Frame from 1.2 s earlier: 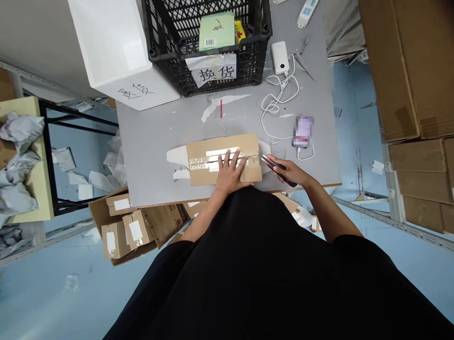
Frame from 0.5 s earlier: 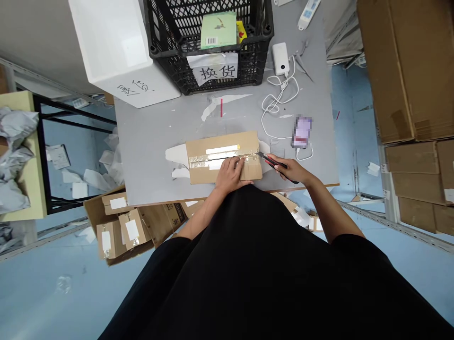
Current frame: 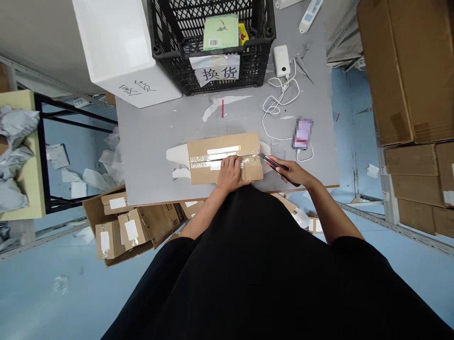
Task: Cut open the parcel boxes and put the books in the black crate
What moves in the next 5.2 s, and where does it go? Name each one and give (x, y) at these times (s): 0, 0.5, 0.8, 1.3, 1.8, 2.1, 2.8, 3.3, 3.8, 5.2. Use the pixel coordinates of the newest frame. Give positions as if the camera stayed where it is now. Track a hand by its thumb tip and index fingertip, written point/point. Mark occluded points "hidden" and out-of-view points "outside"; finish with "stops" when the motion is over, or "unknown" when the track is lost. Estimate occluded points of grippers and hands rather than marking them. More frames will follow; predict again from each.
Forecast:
red and black utility knife: (279, 170) (277, 171) (278, 169) (279, 170) (278, 170) (277, 168) (277, 170) (274, 169) (276, 177) (268, 184)
right hand: (275, 169)/(268, 156) (272, 168)/(266, 155) (273, 168)/(267, 155) (275, 170)/(268, 157) (273, 169)/(267, 156) (272, 168)/(266, 155) (271, 169)/(265, 156) (269, 169)/(264, 156) (270, 175)/(268, 163) (254, 165)/(250, 160)

